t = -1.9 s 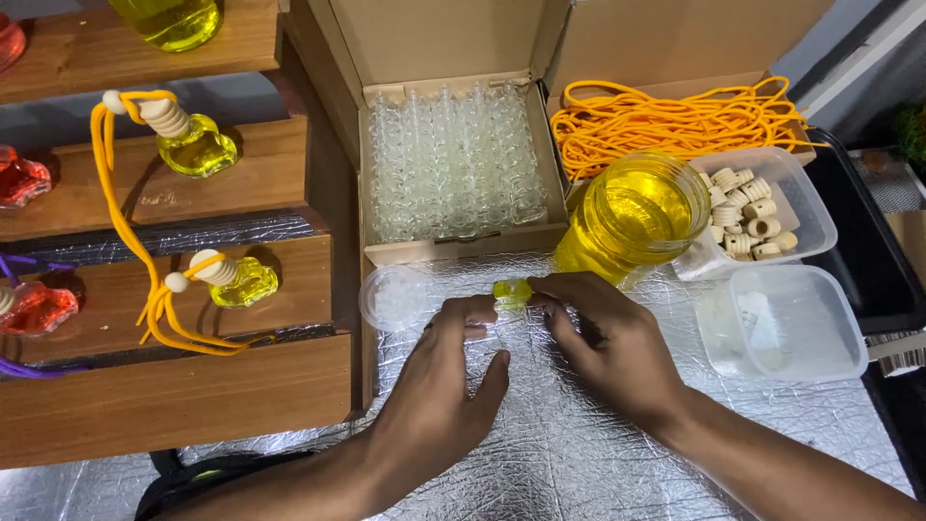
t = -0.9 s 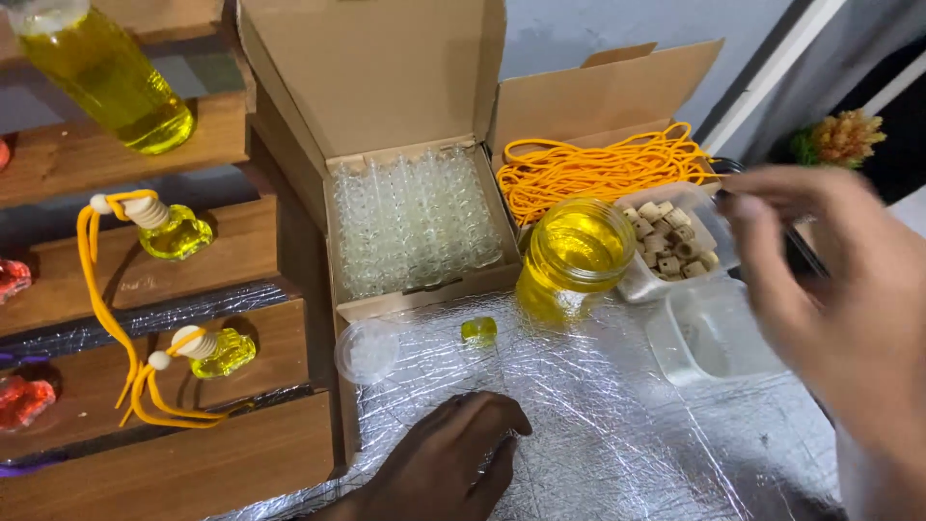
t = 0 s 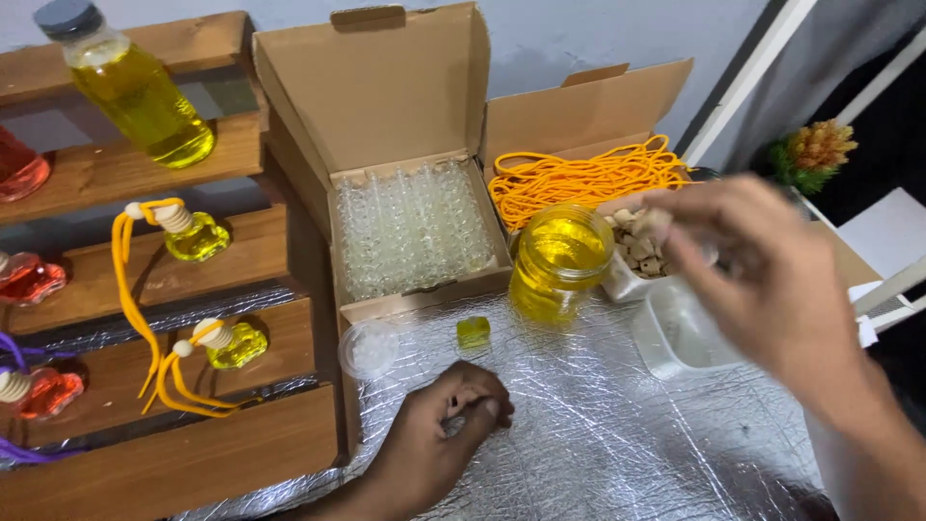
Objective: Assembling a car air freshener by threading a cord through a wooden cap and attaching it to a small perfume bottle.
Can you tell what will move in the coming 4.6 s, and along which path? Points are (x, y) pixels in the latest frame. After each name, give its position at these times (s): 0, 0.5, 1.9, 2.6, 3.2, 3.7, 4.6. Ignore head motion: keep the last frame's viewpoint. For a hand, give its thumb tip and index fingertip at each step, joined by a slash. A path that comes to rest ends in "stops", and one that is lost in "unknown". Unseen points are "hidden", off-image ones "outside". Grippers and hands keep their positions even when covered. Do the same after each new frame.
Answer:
ribbed wooden cap: (654, 224) (492, 400) hidden hidden hidden hidden hidden
orange cord: hidden hidden (471, 143) (535, 458) (551, 463) (561, 465) (566, 467)
left hand: (496, 405)/(503, 406) (485, 390)/(502, 363) (495, 406)/(510, 407) (487, 391)/(505, 397) (488, 386)/(499, 378) (478, 382)/(487, 369) (489, 388)/(491, 391)
right hand: (661, 241)/(649, 210) (510, 433)/(495, 371) (483, 137)/(479, 120) (522, 412)/(544, 407) (528, 364)/(531, 382) (524, 386)/(537, 414) (502, 394)/(502, 397)

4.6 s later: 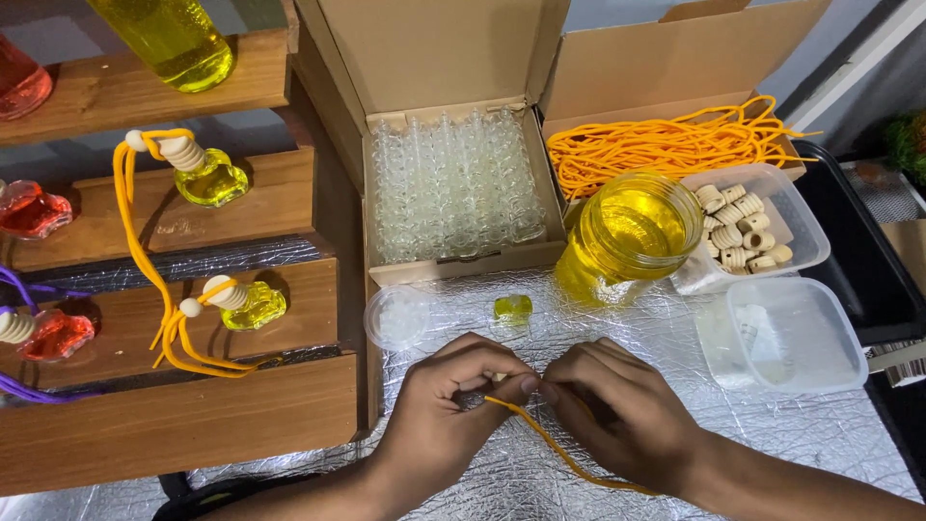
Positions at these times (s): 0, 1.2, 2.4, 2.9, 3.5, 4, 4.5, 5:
ribbed wooden cap: hidden (508, 352) (523, 366) (531, 372) stops
orange cord: (615, 485) (608, 456) (597, 456) (603, 443) (604, 442) (601, 439) stops
left hand: (532, 382)/(535, 385) (519, 368)/(531, 327) (532, 386)/(533, 359) (534, 393)/(527, 362) (536, 399)/(532, 369) (532, 393)/(528, 363) (531, 395)/(529, 365) (530, 394)/(532, 370)
right hand: (546, 389)/(545, 392) (565, 382)/(564, 380) (552, 383)/(559, 383) (546, 374)/(539, 374) (549, 377)/(534, 369) (547, 374)/(538, 373) (551, 369)/(542, 373) (551, 378)/(535, 371)

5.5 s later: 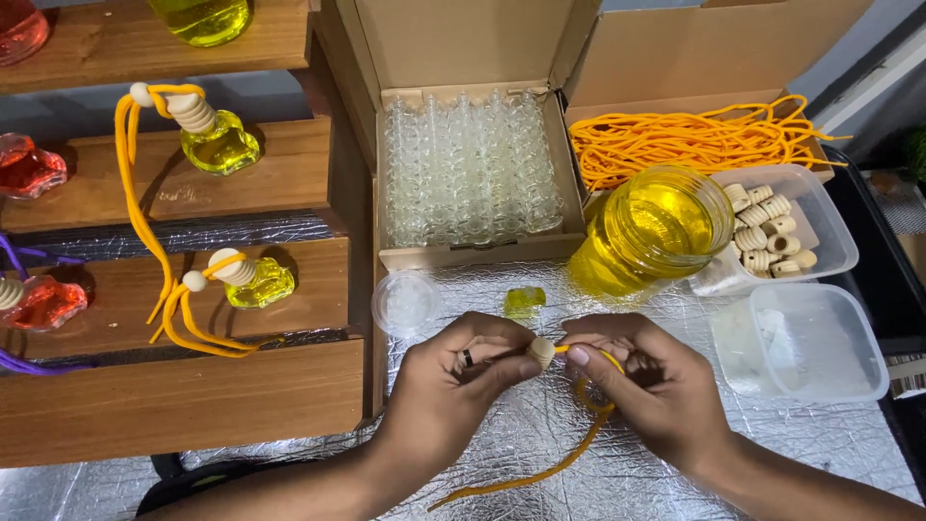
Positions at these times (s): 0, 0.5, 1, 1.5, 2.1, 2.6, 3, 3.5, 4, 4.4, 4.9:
ribbed wooden cap: (540, 352) (551, 363) (547, 367) (553, 356) (553, 364) (568, 355) (587, 337) (595, 344) (576, 361) (590, 340) (576, 364)
orange cord: (600, 417) (597, 424) (597, 422) (586, 416) (587, 425) (584, 406) (590, 383) (602, 387) (604, 411) (621, 353) (598, 370)
left hand: (536, 364)/(529, 341) (532, 363)/(531, 361) (533, 362)/(541, 367) (511, 354)/(514, 356) (538, 364)/(536, 359) (523, 363)/(553, 343) (523, 405)/(578, 323) (530, 431)/(585, 336) (544, 379)/(555, 353) (532, 427)/(573, 327) (553, 385)/(560, 358)
right hand: (577, 362)/(573, 331) (563, 388)/(554, 351) (567, 389)/(550, 348) (569, 382)/(555, 341) (567, 385)/(556, 348) (575, 369)/(568, 342) (590, 354)/(586, 319) (596, 362)/(599, 321) (577, 377)/(574, 346) (594, 359)/(590, 324) (579, 384)/(574, 343)

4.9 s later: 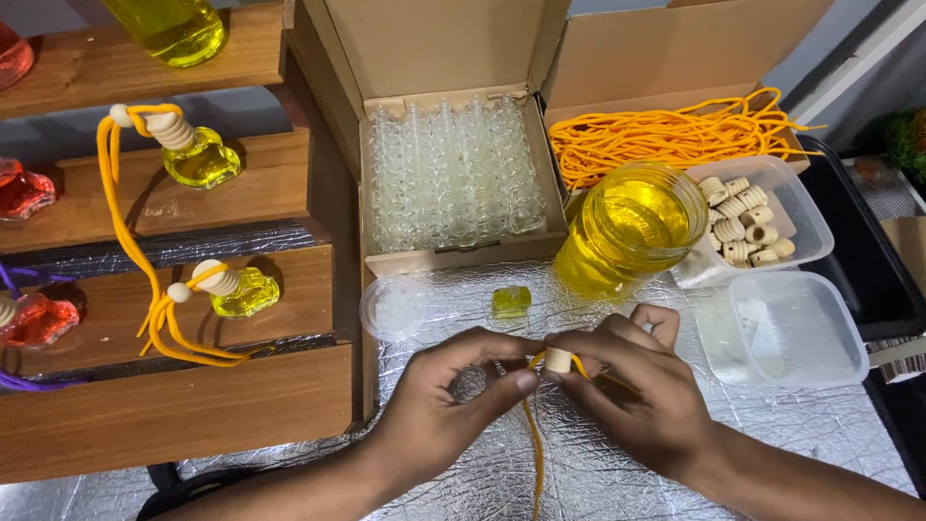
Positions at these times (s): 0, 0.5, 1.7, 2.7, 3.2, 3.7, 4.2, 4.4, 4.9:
ribbed wooden cap: (558, 360) (561, 347) (553, 388) (565, 329) (536, 358) (534, 349) (536, 348) stops
orange cord: (579, 365) (583, 348) (533, 385) (546, 329) (563, 393) (560, 387) (561, 387) (562, 383) (565, 375)
left hand: (533, 381)/(542, 354) (524, 374)/(540, 341) (519, 371)/(533, 333) (530, 404)/(565, 429) (519, 355)/(517, 359) (515, 357)/(523, 348) (514, 352)/(527, 344) (513, 355)/(528, 337) (508, 353)/(525, 332)
right hand: (563, 380)/(557, 340) (566, 363)/(558, 333) (555, 412)/(545, 376) (573, 346)/(565, 309) (548, 358)/(534, 344) (546, 356)/(536, 335) (548, 345)/(537, 335) (551, 345)/(540, 330) (553, 338)/(540, 319)

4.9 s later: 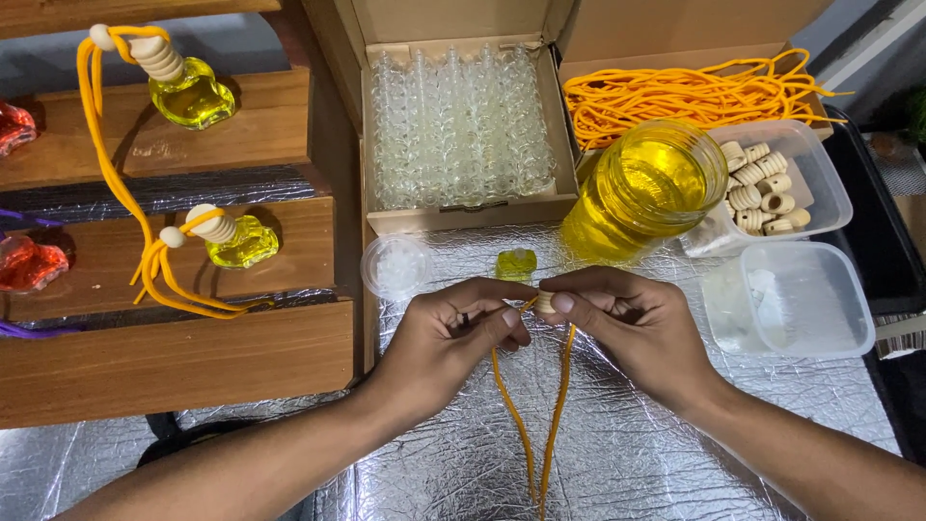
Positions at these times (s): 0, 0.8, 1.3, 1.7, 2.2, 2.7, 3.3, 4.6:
ribbed wooden cap: (544, 302) (537, 342) (541, 338) (564, 298) (582, 279) (576, 278) (582, 262) (575, 266)
orange cord: (570, 336) (517, 344) (545, 365) (556, 337) (568, 348) (571, 378) (572, 382) (570, 395)
left hand: (513, 312)/(531, 292) (494, 302)/(538, 288) (525, 337)/(567, 309) (550, 371)/(574, 361) (564, 425)/(575, 411) (572, 483)/(577, 475) (579, 491)/(578, 489) (579, 518)/(573, 517)
right hand: (559, 299)/(546, 280) (554, 350)/(541, 328) (558, 344)/(544, 326) (583, 306)/(573, 286) (598, 283)/(589, 256) (593, 284)/(581, 265) (595, 265)/(588, 243) (592, 271)/(578, 245)

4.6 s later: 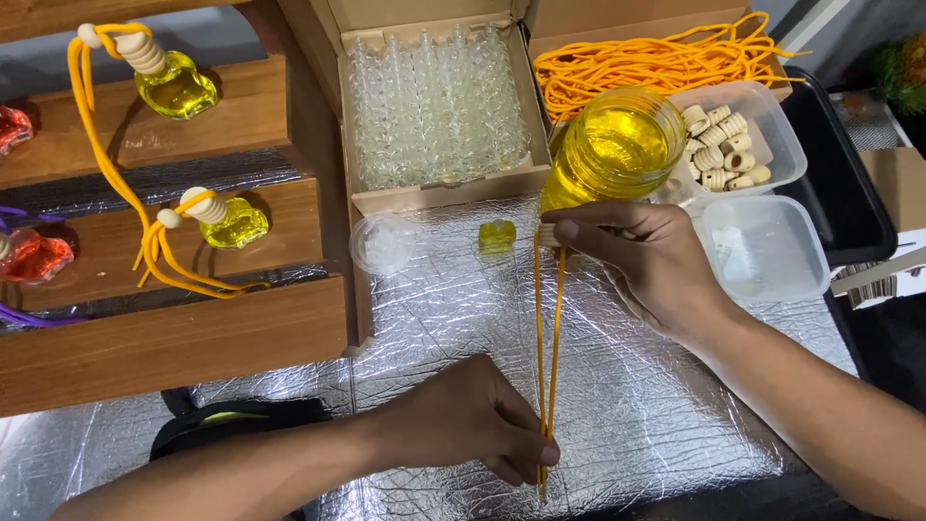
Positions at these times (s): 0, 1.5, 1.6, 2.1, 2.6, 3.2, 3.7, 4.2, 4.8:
ribbed wooden cap: (548, 234) (524, 284) (525, 284) (522, 297) (532, 269) (538, 254) stops
orange cord: (548, 352) (565, 319) (565, 319) (558, 325) (534, 338) (545, 362) stops
left hand: (559, 458)/(555, 460) (505, 303)/(511, 277) (505, 303)/(510, 275) (485, 273)/(516, 259) (529, 342)/(553, 348) (560, 446)/(559, 455) (556, 477)/(556, 470) (556, 483)/(551, 485) (555, 484)/(548, 486)
right hand: (564, 237)/(551, 215) (530, 281)/(513, 267) (528, 283)/(513, 267) (529, 293)/(513, 277) (547, 273)/(532, 255) (550, 254)/(538, 238) (556, 247)/(540, 228) stops

